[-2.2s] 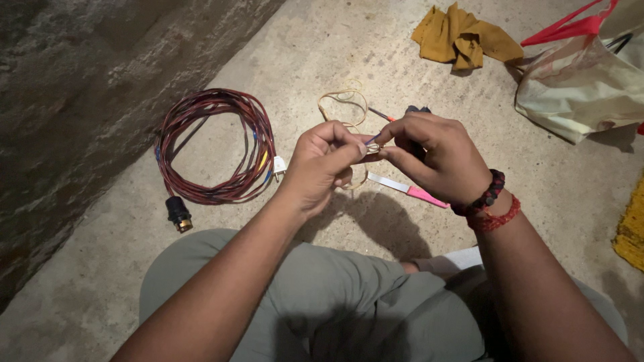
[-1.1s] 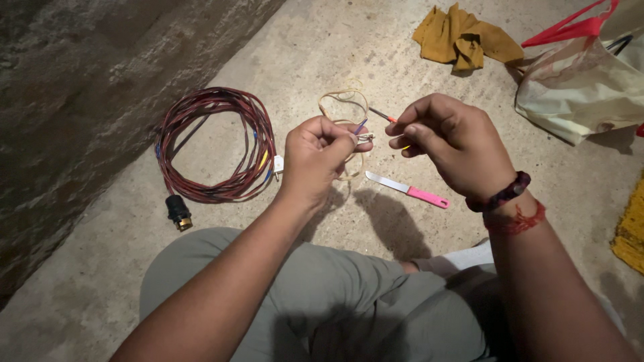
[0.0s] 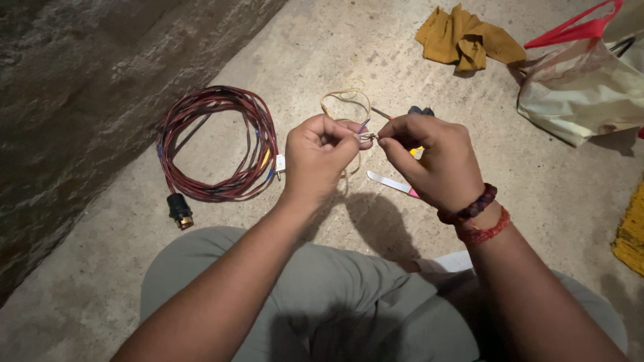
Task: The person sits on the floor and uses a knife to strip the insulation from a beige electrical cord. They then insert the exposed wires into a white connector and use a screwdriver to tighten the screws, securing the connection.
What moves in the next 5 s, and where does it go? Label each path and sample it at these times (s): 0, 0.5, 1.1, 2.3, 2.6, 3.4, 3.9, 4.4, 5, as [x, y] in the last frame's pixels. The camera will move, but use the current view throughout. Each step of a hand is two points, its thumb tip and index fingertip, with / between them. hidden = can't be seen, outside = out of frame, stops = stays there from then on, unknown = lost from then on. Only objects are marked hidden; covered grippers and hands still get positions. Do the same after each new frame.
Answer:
right hand: [386, 143]/[386, 135] [378, 145]/[381, 140] [371, 139]/[390, 151] [403, 137]/[404, 139] [398, 140]/[397, 130] [376, 148]/[384, 139] [373, 139]/[387, 147] [382, 138]/[376, 151] [373, 145]/[388, 153]

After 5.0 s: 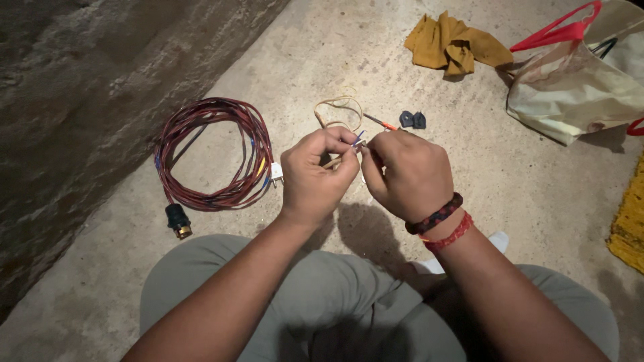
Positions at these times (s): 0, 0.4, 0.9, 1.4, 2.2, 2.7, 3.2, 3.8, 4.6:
white plug connector: [359, 145] [360, 147] [361, 145] [362, 147] [366, 145] [360, 149] [369, 157] [368, 156] [365, 155]
orange and black screwdriver: [389, 127] [389, 127] [389, 127] [389, 127] [389, 127] [389, 127] [389, 127] [408, 121] [409, 126]
left hand: [352, 150]/[346, 150] [353, 152]/[346, 152] [350, 148]/[346, 150] [356, 151]/[351, 150] [358, 145]/[367, 133] [356, 152]/[362, 140] [365, 163]/[372, 147] [364, 163]/[369, 149] [361, 159]/[366, 147]
right hand: [365, 151]/[379, 158] [373, 146]/[369, 160] [370, 150]/[381, 156] [374, 149]/[368, 167] [377, 145]/[377, 152] [424, 119]/[427, 119] [402, 142]/[404, 141] [402, 148]/[401, 144] [403, 149]/[401, 147]

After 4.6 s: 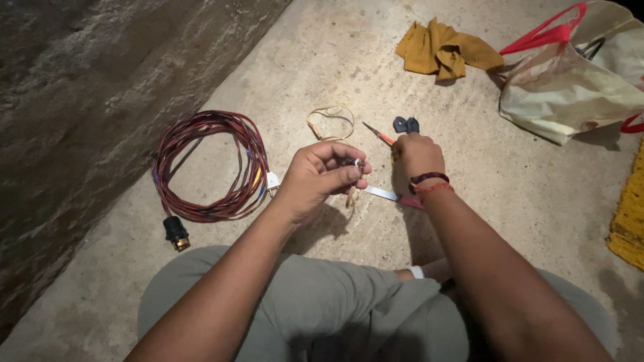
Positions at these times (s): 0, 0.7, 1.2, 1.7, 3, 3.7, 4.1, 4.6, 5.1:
beige electrical cord: [332, 130] [333, 130] [334, 133] [334, 137] [335, 142] stops
orange and black screwdriver: [388, 140] [398, 197] [402, 192] [403, 193] [397, 191] stops
left hand: [355, 169]/[359, 158] [351, 162]/[355, 148] [351, 164]/[355, 151] [352, 169]/[358, 155] [360, 173]/[363, 161] [363, 178]/[366, 168] stops
right hand: [399, 157]/[397, 155] [412, 190]/[404, 196] [409, 187]/[396, 181] [409, 186]/[397, 180] [366, 188]/[366, 192] [367, 188]/[370, 198] [371, 190]/[374, 197] stops

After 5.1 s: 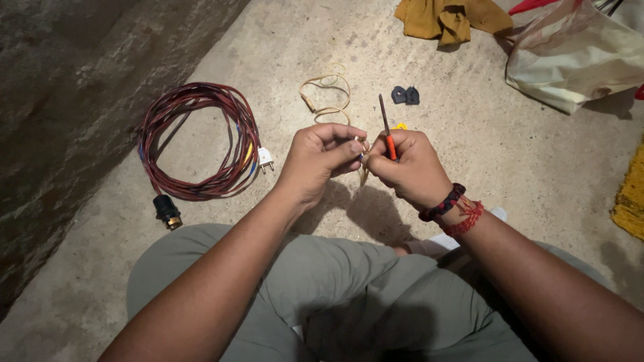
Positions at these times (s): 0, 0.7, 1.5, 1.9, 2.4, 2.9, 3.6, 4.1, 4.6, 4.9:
right hand: [371, 160]/[375, 168] [370, 159]/[376, 167] [406, 151]/[392, 149] [407, 153]/[393, 146] [407, 157]/[403, 150] [398, 157]/[399, 146] [365, 159]/[366, 165] [372, 160]/[372, 169] [372, 158]/[375, 165] [372, 157]/[375, 164]

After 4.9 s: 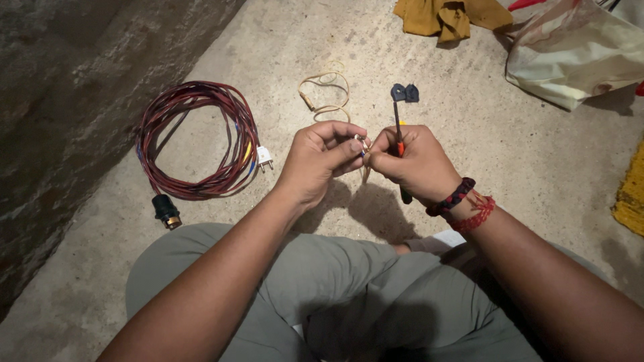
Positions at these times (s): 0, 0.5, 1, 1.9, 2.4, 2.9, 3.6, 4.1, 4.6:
white plug connector: [359, 141] [357, 140] [351, 135] [322, 129] [328, 141] [328, 145] [325, 144] [329, 139] [344, 140]
orange and black screwdriver: [401, 149] [400, 148] [400, 148] [402, 154] [397, 156] [394, 157] [415, 148] [402, 151] [403, 150]
left hand: [357, 142]/[362, 133] [357, 141]/[362, 132] [350, 137]/[354, 131] [325, 136]/[332, 127] [352, 139]/[357, 143] [356, 142]/[354, 150] [357, 139]/[359, 143] [331, 143]/[348, 108] [341, 128]/[348, 114]
right hand: [372, 158]/[375, 165] [371, 158]/[374, 165] [369, 158]/[372, 165] [374, 161]/[369, 166] [370, 165]/[368, 169] [368, 164]/[371, 167] [383, 143]/[381, 142] [370, 153]/[367, 158] [375, 148]/[372, 151]

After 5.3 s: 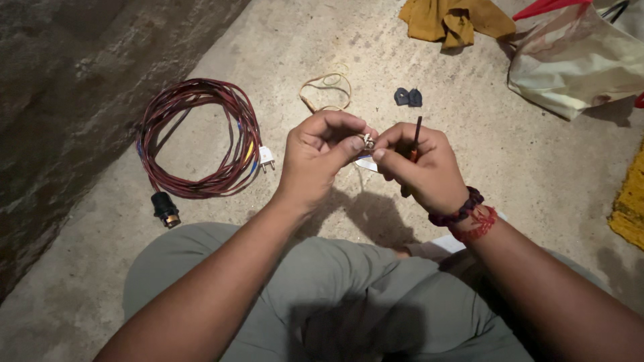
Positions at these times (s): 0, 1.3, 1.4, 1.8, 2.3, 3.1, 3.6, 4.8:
white plug connector: [367, 142] [372, 143] [373, 143] [372, 144] [347, 126] [352, 130] [361, 137] [365, 140]
left hand: [360, 139]/[361, 127] [360, 146]/[362, 137] [359, 146]/[362, 137] [360, 146]/[362, 137] [339, 124]/[337, 115] [345, 131]/[342, 121] [351, 134]/[348, 127] [355, 143]/[355, 135]
right hand: [379, 153]/[378, 156] [379, 152]/[384, 142] [380, 153]/[385, 139] [378, 151]/[384, 144] [400, 146]/[372, 134] [375, 148]/[373, 152] [381, 141]/[379, 143] [378, 142]/[375, 148]

